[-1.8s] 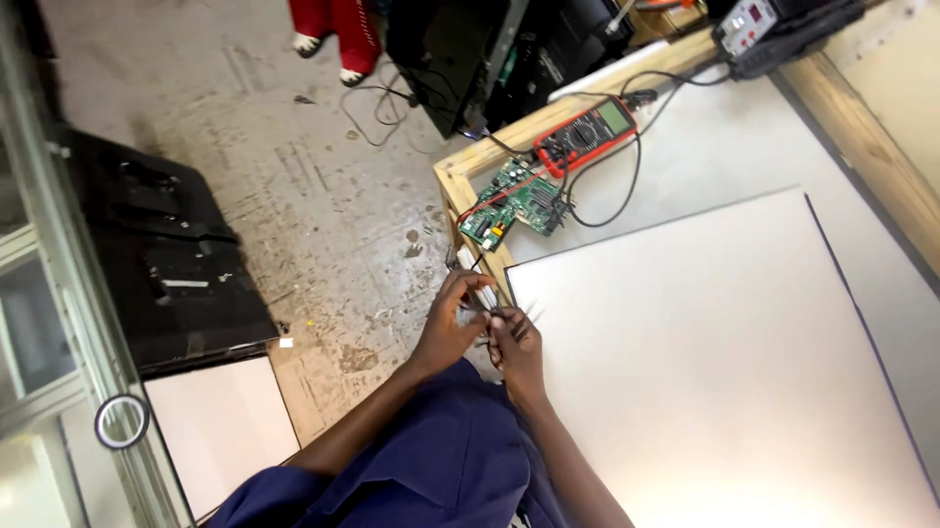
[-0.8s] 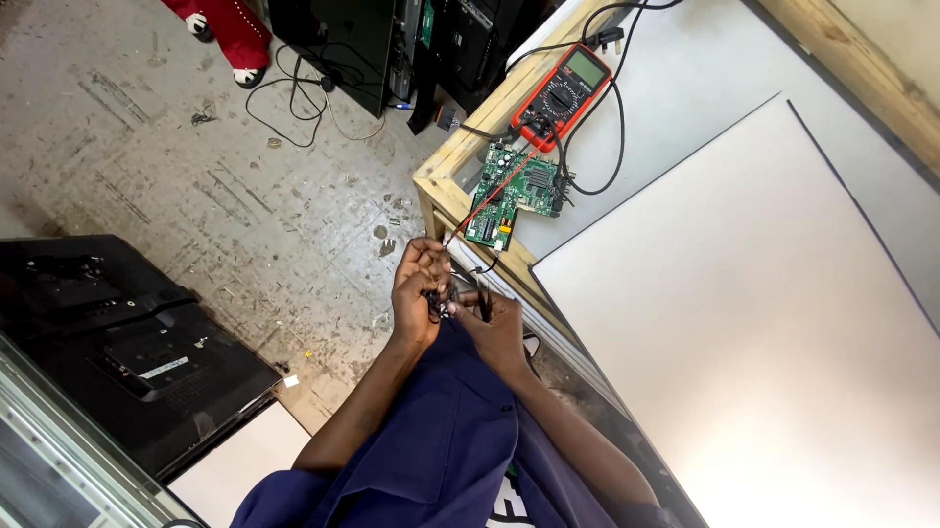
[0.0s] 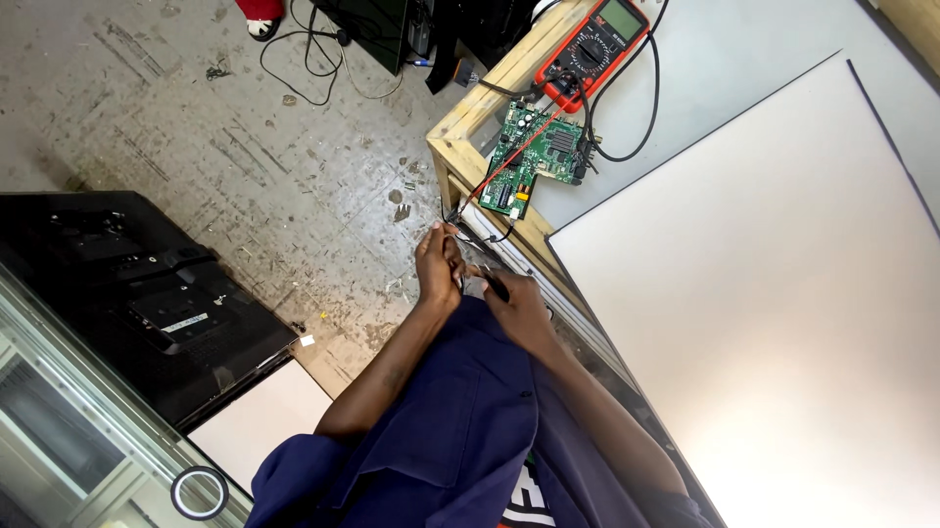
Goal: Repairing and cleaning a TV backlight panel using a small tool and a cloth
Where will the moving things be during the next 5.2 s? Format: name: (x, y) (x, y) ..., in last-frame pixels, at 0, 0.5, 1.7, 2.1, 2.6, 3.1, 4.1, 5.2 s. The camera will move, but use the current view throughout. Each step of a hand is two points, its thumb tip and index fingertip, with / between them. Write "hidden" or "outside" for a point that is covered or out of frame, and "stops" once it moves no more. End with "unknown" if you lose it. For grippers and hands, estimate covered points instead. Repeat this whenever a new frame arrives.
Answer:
large white TV backlight panel: (786, 323) (786, 323) (786, 323) (786, 323) (786, 323) (861, 412) (786, 427) (782, 380)
black metal tweezers: (492, 282) (480, 289) (585, 314) (618, 327) outside outside outside outside
left hand: (435, 225)/(454, 232) (475, 259)/(474, 236) (537, 259)/(544, 258) (550, 274)/(560, 276) (600, 297)/(594, 314) (651, 296)/(648, 260) (579, 422)/(580, 421) (498, 399)/(504, 393)
right hand: (485, 280)/(490, 305) (470, 285)/(467, 273) (569, 304)/(559, 296) (604, 317)/(600, 330) outside outside outside outside

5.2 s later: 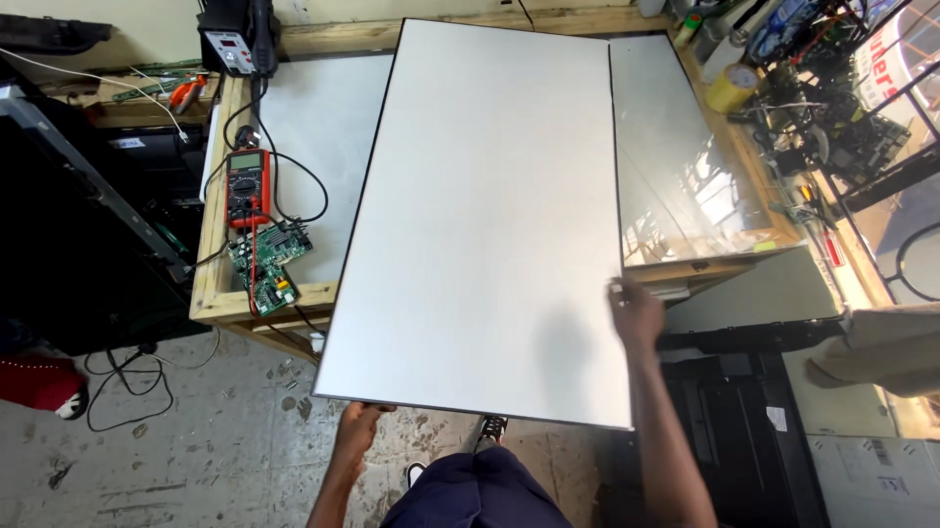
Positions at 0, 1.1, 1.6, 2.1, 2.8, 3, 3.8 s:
large white TV backlight panel: (492, 213) (492, 189) (493, 188) (497, 185) (519, 168) (516, 165) (490, 164)
black metal tweezers: (629, 290) (562, 293) (555, 298) (534, 292) (499, 281) (489, 277) (516, 241)
left hand: (383, 408)/(388, 401) (283, 310)/(283, 294) (269, 276)/(266, 274) (251, 244)/(240, 241) (293, 162)/(282, 157) (285, 157)/(289, 147) (454, 252)/(447, 279)
right hand: (612, 286)/(614, 277) (551, 295)/(565, 316) (543, 298)/(551, 320) (520, 291)/(515, 313) (487, 279)/(485, 298) (478, 279)/(476, 290) (502, 247)/(494, 250)

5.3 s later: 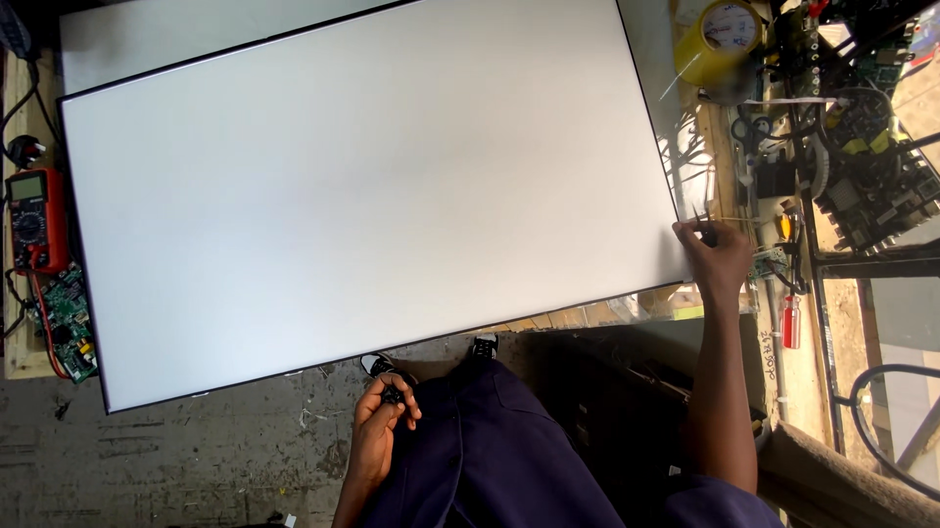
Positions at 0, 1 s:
black metal tweezers: (705, 227) (715, 246)
right hand: (679, 225)/(682, 228) (705, 263)/(696, 252)

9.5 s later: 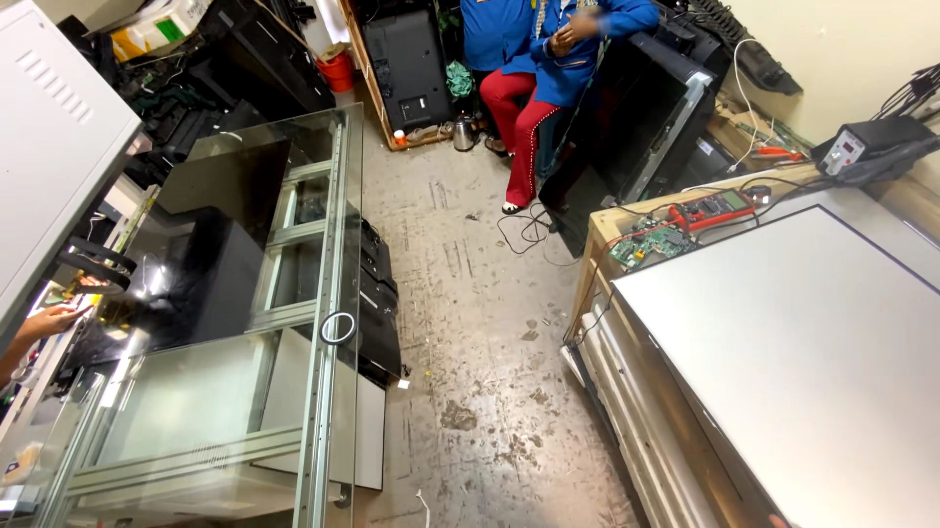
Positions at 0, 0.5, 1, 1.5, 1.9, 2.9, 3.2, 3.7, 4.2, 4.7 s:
large white TV backlight panel: hidden hidden (836, 394) (886, 411) (883, 416) (887, 454) (916, 488) (939, 524) outside outside

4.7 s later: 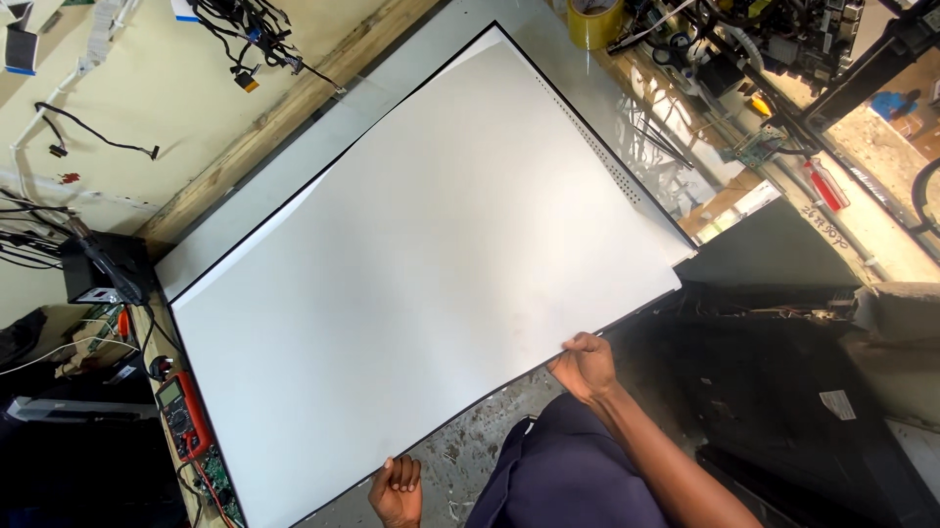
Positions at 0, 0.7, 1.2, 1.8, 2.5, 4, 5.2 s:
large white TV backlight panel: (419, 286) (422, 292) (416, 276) (422, 280) (416, 285) (460, 220) (429, 262)
left hand: (391, 458)/(391, 488) (406, 456)/(401, 486) (403, 459)/(398, 489) (408, 458)/(406, 484) (410, 457)/(404, 489) (522, 135)/(555, 98) (518, 256)/(527, 249)
right hand: (565, 346)/(550, 334) (580, 334)/(572, 332) (613, 315)/(595, 333) (618, 312)/(584, 337) (637, 298)/(628, 337) (642, 279)/(632, 320) (561, 359)/(568, 374)

